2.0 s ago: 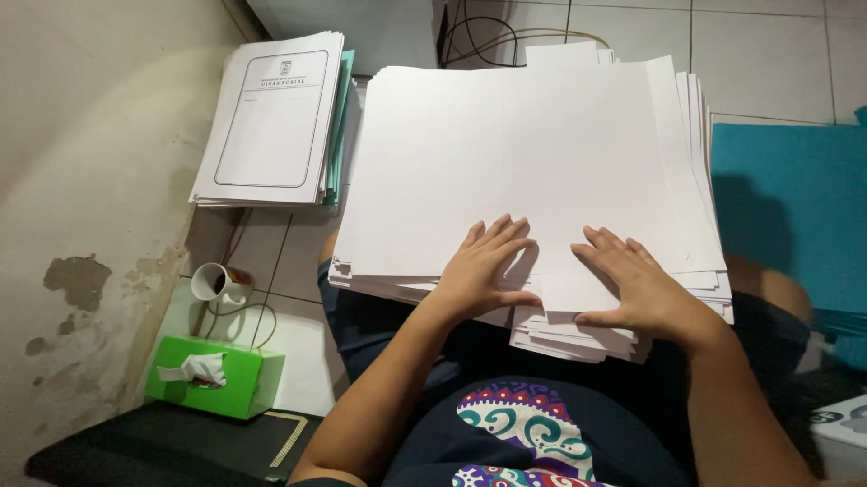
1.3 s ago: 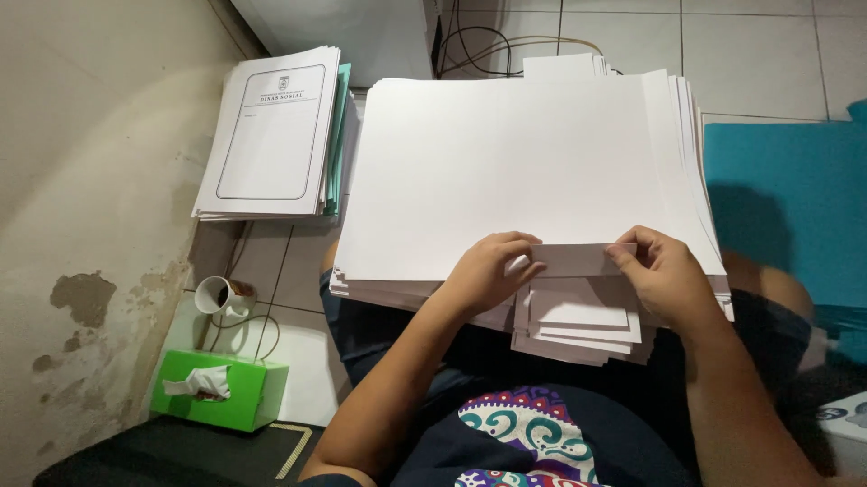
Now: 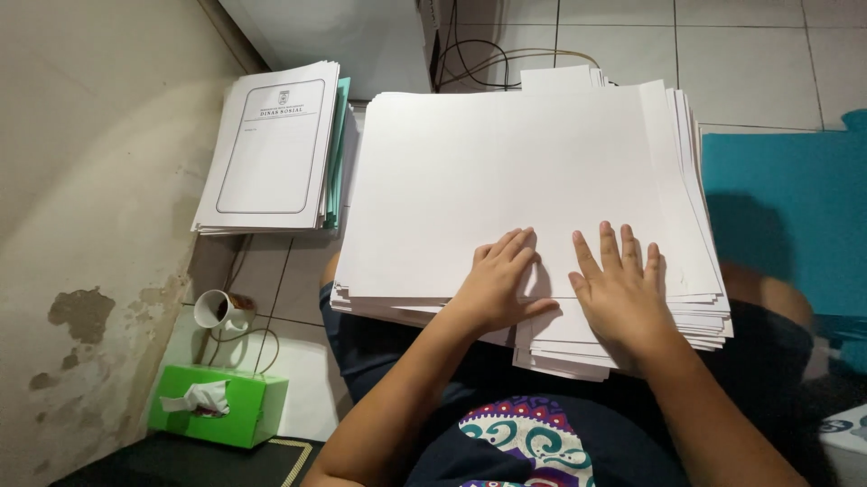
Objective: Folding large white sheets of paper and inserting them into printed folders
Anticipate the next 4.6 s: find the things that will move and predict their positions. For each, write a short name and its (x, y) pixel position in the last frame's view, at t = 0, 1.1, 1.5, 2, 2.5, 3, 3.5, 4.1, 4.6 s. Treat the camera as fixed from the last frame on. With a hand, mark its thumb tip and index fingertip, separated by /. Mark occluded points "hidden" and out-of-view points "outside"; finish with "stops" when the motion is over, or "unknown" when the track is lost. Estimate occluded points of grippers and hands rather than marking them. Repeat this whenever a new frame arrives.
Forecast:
white paper folder sheet with printed cover: (515, 193) (481, 195) (456, 189) stops
left hand: (556, 304)/(543, 263) (518, 290)/(548, 272) (538, 296)/(563, 278) (540, 301)/(568, 293) (538, 299)/(571, 292) stops
right hand: (568, 272)/(576, 237) (667, 251)/(665, 232) (576, 289)/(569, 256) (582, 283)/(593, 250) (577, 255)/(591, 222) (582, 151)/(600, 125) (582, 184)/(599, 155) (572, 204)/(593, 172) (583, 132)/(598, 113)

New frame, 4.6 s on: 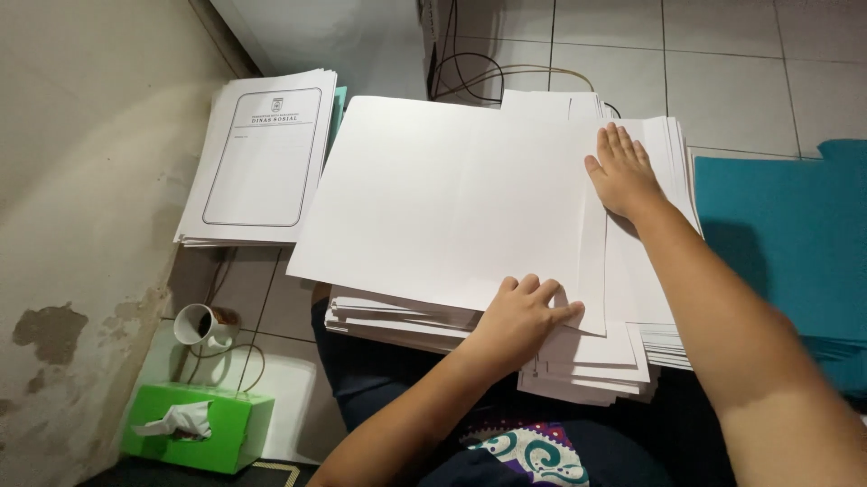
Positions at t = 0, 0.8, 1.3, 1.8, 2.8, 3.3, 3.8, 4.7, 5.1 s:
white paper folder sheet with printed cover: (457, 207) (603, 221) (516, 230) (513, 232) (514, 226) (510, 227) (508, 222) (517, 233) (523, 237)
left hand: (550, 319)/(579, 310) (427, 248)/(426, 215) (404, 212)/(388, 189) (473, 223)/(448, 193) (435, 216)/(415, 189) (473, 237)/(469, 207) (465, 190)/(462, 162) (454, 279)/(448, 245) (464, 302)/(444, 254)
right hand: (589, 155)/(603, 136) (730, 230)/(726, 201) (612, 221)/(633, 193) (544, 237)/(564, 200) (572, 207)/(604, 175) (549, 241)/(587, 204) (501, 193)/(524, 158) (614, 234)/(668, 196) (632, 220)/(633, 228)

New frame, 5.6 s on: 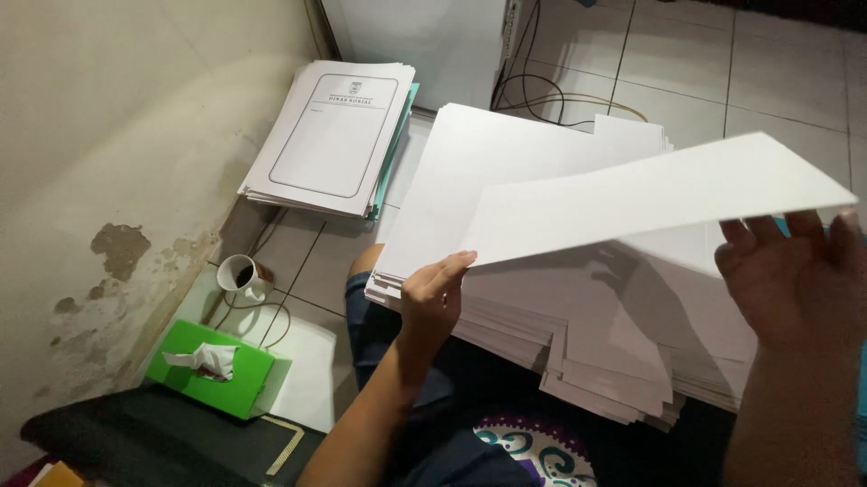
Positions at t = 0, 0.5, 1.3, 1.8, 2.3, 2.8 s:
white paper folder sheet with printed cover: (664, 196) (600, 137) (316, 113) (327, 130) (341, 129) (341, 129)
white paper folder sheet: (569, 264) (569, 264) (569, 264) (569, 264) (569, 264) (604, 224)
left hand: (463, 266)/(474, 257) (432, 262)/(421, 233) (328, 190)/(329, 198) (332, 194)/(333, 203) (570, 314)/(567, 299) (581, 330)/(588, 297)
right hand: (821, 217)/(764, 196) (606, 252)/(609, 241) (464, 252)/(477, 219) (469, 256)/(480, 222) (615, 346)/(617, 326) (645, 326)/(635, 322)

